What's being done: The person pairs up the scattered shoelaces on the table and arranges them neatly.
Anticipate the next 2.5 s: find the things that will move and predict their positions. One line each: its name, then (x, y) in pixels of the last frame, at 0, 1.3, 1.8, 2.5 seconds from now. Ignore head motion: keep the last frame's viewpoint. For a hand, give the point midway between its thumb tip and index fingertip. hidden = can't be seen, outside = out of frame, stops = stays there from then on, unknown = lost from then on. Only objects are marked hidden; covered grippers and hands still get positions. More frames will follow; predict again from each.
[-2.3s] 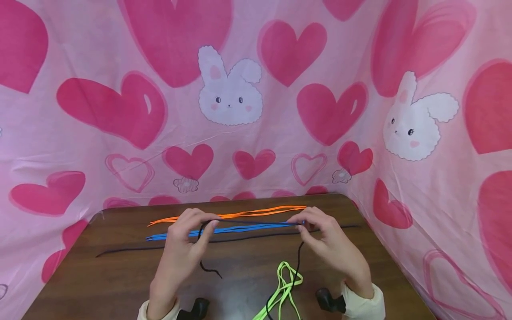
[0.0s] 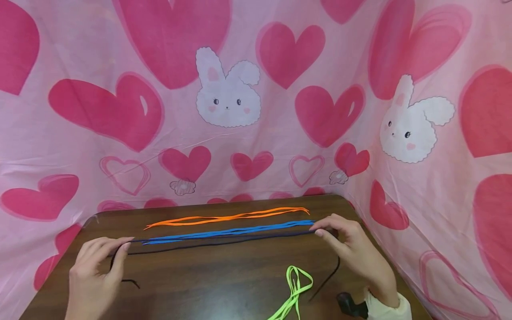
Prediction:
left hand: (125, 244) (74, 239) (66, 240) (53, 244)
right hand: (314, 235) (340, 224) (353, 221) (365, 220)

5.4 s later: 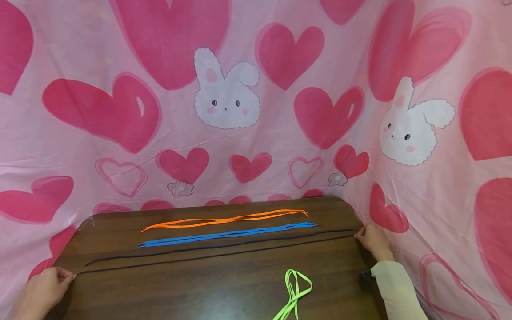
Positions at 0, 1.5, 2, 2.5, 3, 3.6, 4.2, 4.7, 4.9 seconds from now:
dark navy shoelace: (230, 254) (232, 245) (240, 249) stops
neon green shoelace: (293, 295) (293, 295) (293, 295) (293, 295) (293, 295) (267, 276) (275, 272) stops
right hand: (361, 240) (361, 235) (356, 228) (306, 264) (298, 278) (268, 268) (256, 264) stops

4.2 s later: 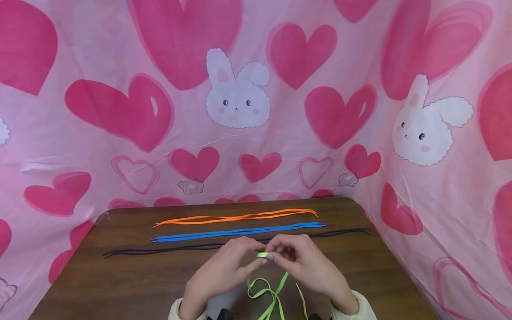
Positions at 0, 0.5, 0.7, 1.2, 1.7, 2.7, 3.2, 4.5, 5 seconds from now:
neon green shoelace: (284, 269) (284, 268) (285, 266) (280, 254) (275, 241) (268, 227) (262, 222) (258, 217) (257, 216)
left hand: (269, 260) (260, 264) (260, 262) (243, 254) (234, 245) (214, 226) (202, 222) (188, 218) (178, 217)
right hand: (265, 261) (265, 264) (266, 264) (271, 261) (287, 252) (308, 235) (314, 230) (324, 222) (329, 220)

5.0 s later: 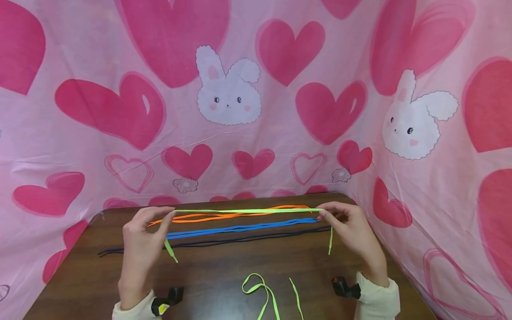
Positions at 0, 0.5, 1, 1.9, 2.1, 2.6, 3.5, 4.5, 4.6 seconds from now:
neon green shoelace: (249, 212) (247, 209) (243, 210) (238, 238) (236, 239) (234, 248) stops
left hand: (170, 213) (162, 212) (156, 212) (150, 245) (146, 250) (144, 261) (141, 261) (229, 276) (238, 281)
right hand: (319, 214) (325, 211) (327, 212) (328, 227) (328, 233) (327, 241) (324, 241) (269, 263) (262, 271)

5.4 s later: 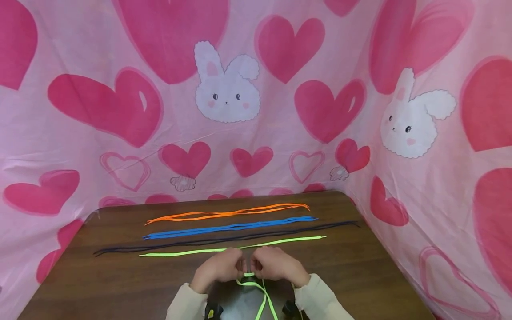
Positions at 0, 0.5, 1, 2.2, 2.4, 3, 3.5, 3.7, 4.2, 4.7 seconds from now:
neon green shoelace: (261, 284) (259, 263) (253, 251) (251, 230) (250, 229) (244, 224) (240, 224) (236, 226) (233, 249) (233, 257)
left hand: (241, 279) (240, 262) (236, 253) (202, 234) (194, 232) (173, 226) (161, 225) (155, 230) (134, 263) (130, 269)
right hand: (255, 277) (255, 267) (267, 260) (300, 239) (305, 236) (315, 228) (319, 227) (319, 227) (326, 239) (332, 251)

